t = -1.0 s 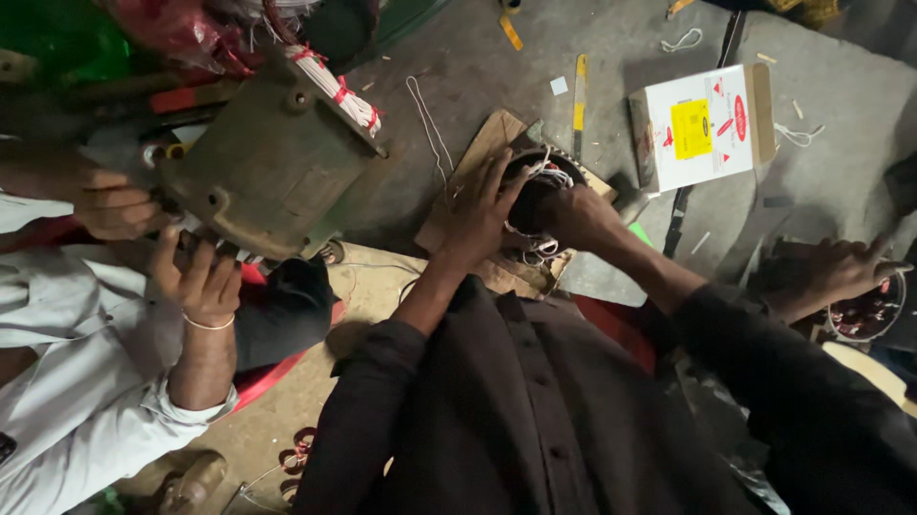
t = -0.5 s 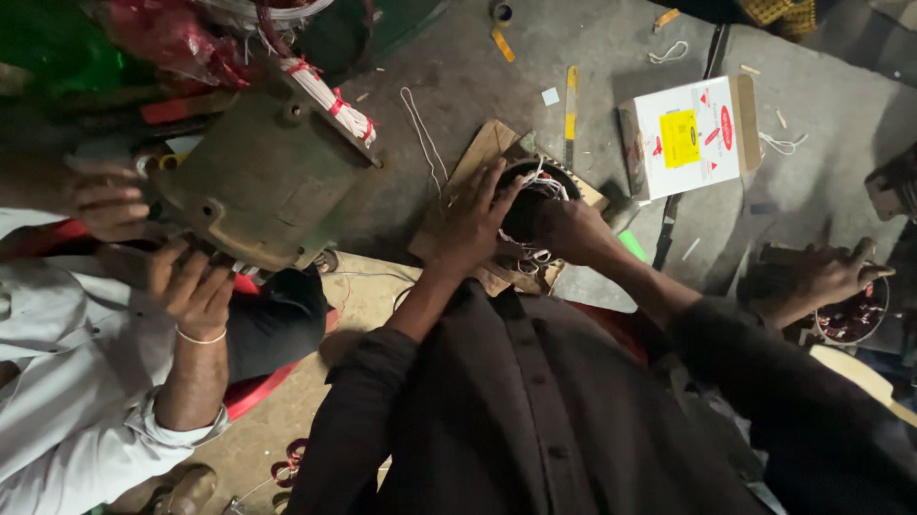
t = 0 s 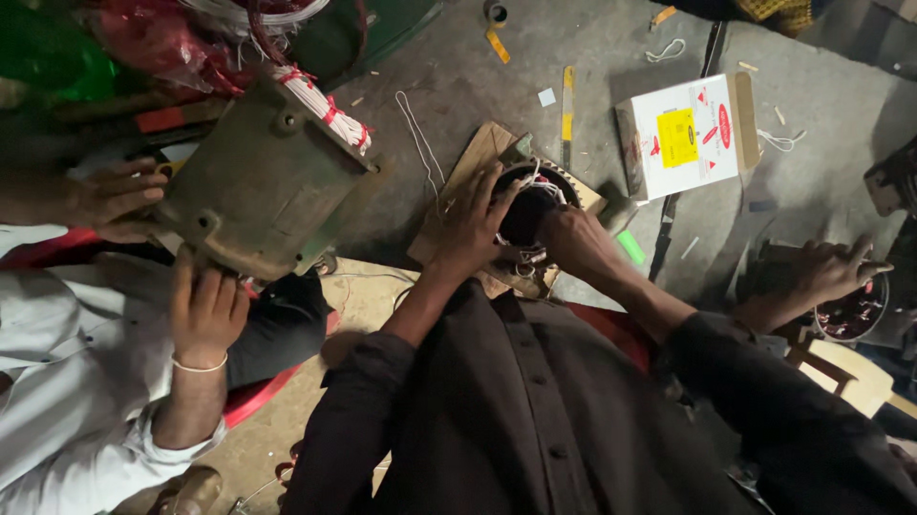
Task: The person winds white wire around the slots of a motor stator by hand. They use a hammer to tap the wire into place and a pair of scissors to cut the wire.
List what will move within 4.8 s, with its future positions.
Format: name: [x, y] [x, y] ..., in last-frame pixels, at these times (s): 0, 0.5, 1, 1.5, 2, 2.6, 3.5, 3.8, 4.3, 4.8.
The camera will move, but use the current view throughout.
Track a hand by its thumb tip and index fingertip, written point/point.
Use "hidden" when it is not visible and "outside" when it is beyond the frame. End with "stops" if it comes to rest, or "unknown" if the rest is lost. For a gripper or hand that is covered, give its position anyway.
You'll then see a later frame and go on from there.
left hand: [518, 252]/[516, 184] [516, 257]/[516, 183] [519, 247]/[516, 185] [526, 246]/[523, 178] [515, 252]/[515, 183] [489, 227]/[498, 181] [538, 263]/[499, 182] stops
right hand: [548, 234]/[551, 238] [532, 239]/[542, 230] [528, 241]/[529, 241] [537, 248]/[542, 264] [543, 252]/[540, 262] [510, 229]/[521, 240] [561, 258]/[556, 248] [545, 250]/[551, 243] [537, 237]/[545, 231] [537, 248]/[539, 240]

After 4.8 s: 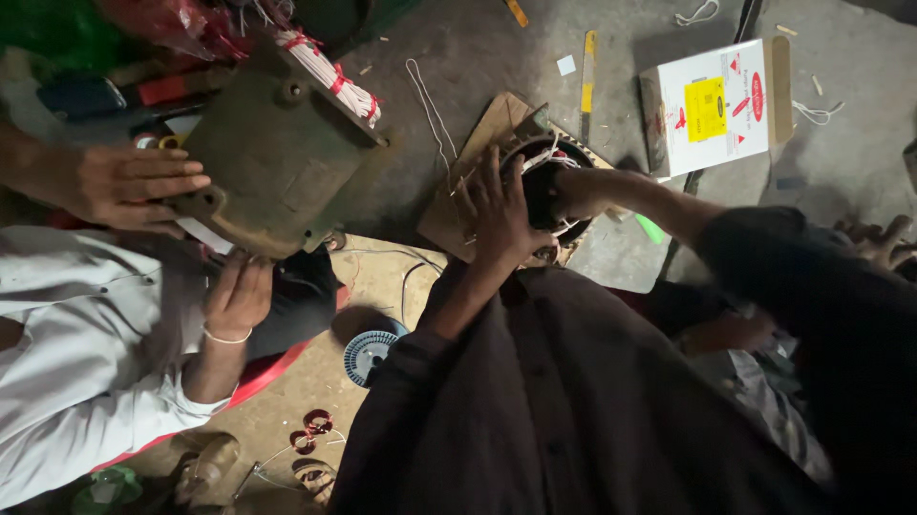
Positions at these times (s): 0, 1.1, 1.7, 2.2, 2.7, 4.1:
round motor stator with white windings: [547, 189] [545, 189] [536, 197] [529, 194] [520, 200] [541, 186]
left hand: [557, 241]/[512, 152] [561, 228]/[512, 158] [512, 215]/[488, 161] [518, 233]/[451, 241] [506, 242]/[454, 221] [602, 209]/[599, 211]
right hand: [552, 225]/[554, 217] [553, 209]/[563, 204] [538, 221]/[544, 216] [553, 212]/[543, 202] [539, 212]/[541, 206] [544, 226]/[557, 210]

